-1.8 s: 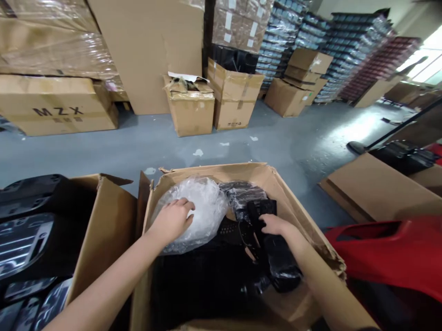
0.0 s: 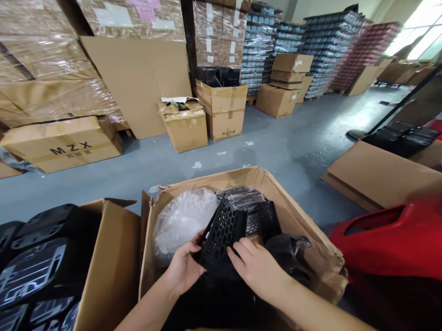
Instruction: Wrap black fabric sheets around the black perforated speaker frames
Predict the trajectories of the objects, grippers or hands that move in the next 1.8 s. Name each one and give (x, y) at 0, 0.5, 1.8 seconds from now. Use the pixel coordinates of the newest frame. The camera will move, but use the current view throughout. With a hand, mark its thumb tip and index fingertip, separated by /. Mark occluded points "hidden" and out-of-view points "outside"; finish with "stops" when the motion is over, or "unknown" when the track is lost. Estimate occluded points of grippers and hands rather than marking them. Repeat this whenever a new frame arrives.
black perforated speaker frame: (222, 235) (208, 245) (199, 231)
left hand: (199, 246)/(208, 231) (190, 238)/(203, 241) (181, 220)/(202, 223)
right hand: (237, 262)/(227, 250) (242, 230)/(237, 216) unknown

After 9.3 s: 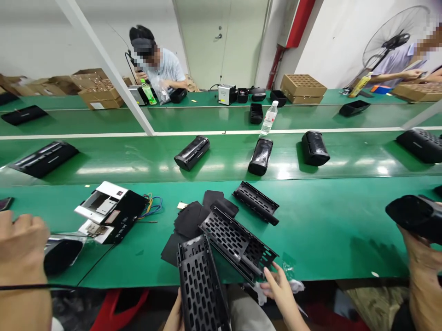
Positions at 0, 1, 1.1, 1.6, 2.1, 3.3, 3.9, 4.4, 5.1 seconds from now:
black perforated speaker frame: (202, 290) (240, 274) (240, 275) (234, 281) (228, 271) (248, 273) stops
black perforated speaker frame: hidden (208, 259) (207, 261) (200, 268) hidden hidden hidden hidden hidden
black fabric sheet: hidden hidden hidden hidden hidden (217, 203) (246, 240) (258, 258) (234, 240)
black fabric sheet: hidden hidden hidden hidden hidden (217, 203) (246, 240) (258, 258) (234, 240)
left hand: (22, 223)/(49, 210) (232, 285)/(234, 303) (235, 295)/(232, 312) (200, 225)/(200, 224) (209, 248)/(212, 248) (209, 203)/(213, 194) (215, 236)/(220, 222) (210, 251)/(217, 233) (235, 245)/(239, 233)
right hand: (268, 268)/(270, 264) (279, 240)/(287, 231) (275, 248)/(280, 233) (245, 262)/(242, 252) (241, 257)/(240, 252) (254, 224)/(243, 214) (269, 216)/(258, 213) (290, 223)/(270, 218) (242, 254)/(237, 262)

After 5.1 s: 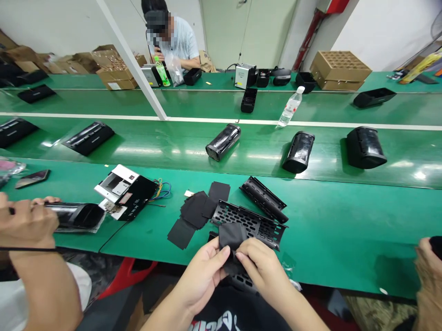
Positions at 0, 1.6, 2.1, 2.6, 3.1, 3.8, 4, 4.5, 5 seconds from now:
black fabric sheet: (233, 241) (259, 234) (255, 241) (233, 264) (234, 245) (288, 234) (295, 228) (267, 227) (250, 244)
black fabric sheet: (233, 241) (261, 255) (266, 263) (219, 295) (226, 271) (223, 226) (233, 230) (231, 246) (231, 246)
left hand: (234, 248)/(239, 234) (248, 230)/(243, 236) (245, 231)/(245, 242) (219, 237)/(218, 248) (219, 227)/(222, 233) (220, 207)/(218, 216) (230, 211)/(227, 211) (247, 228)/(244, 214) (233, 242)/(231, 235)

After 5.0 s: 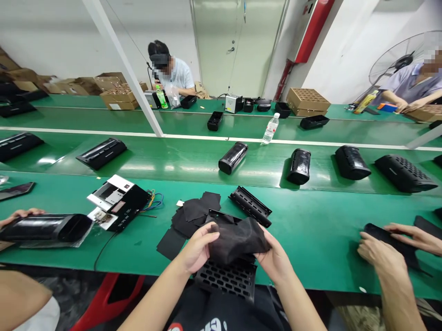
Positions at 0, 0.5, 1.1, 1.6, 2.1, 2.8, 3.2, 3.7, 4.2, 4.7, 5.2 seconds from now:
black perforated speaker frame: (225, 278) (225, 278) (225, 276) (226, 274) (233, 279) (236, 270) (236, 265) (235, 268) (237, 262) (243, 241) (230, 254)
black fabric sheet: (236, 239) (235, 251) (225, 271) (225, 273) (233, 280) (236, 271) (236, 266) (235, 269) (237, 263) (244, 241) (230, 255)
left hand: (220, 235)/(219, 232) (212, 239)/(215, 229) (194, 280)/(204, 286) (205, 262)/(201, 258) (206, 262)/(205, 246) (207, 261)/(206, 230) (211, 255)/(207, 232) (211, 265)/(207, 227) (209, 251)/(213, 236) (224, 232)/(223, 224) (205, 240)/(207, 246)
right hand: (264, 232)/(256, 224) (264, 243)/(257, 242) (253, 291)/(238, 284) (245, 276)/(252, 270) unknown

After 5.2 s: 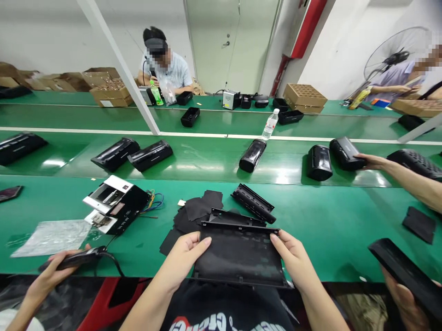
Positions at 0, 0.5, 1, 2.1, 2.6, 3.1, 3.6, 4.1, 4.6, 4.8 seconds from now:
black perforated speaker frame: (239, 254) (243, 245) (287, 224) (295, 195) (296, 208) stops
black fabric sheet: (239, 255) (243, 245) (287, 224) (295, 195) (296, 208) stops
black fabric sheet: hidden hidden (226, 223) hidden hidden (256, 232) (256, 247) (254, 246) (250, 255) (243, 253)
left hand: (214, 241)/(215, 247) (220, 230)/(222, 228) (212, 227)/(213, 229) unknown
right hand: (270, 237)/(262, 235) (272, 227)/(266, 226) (300, 235)/(302, 232) (301, 213)/(316, 209) unknown

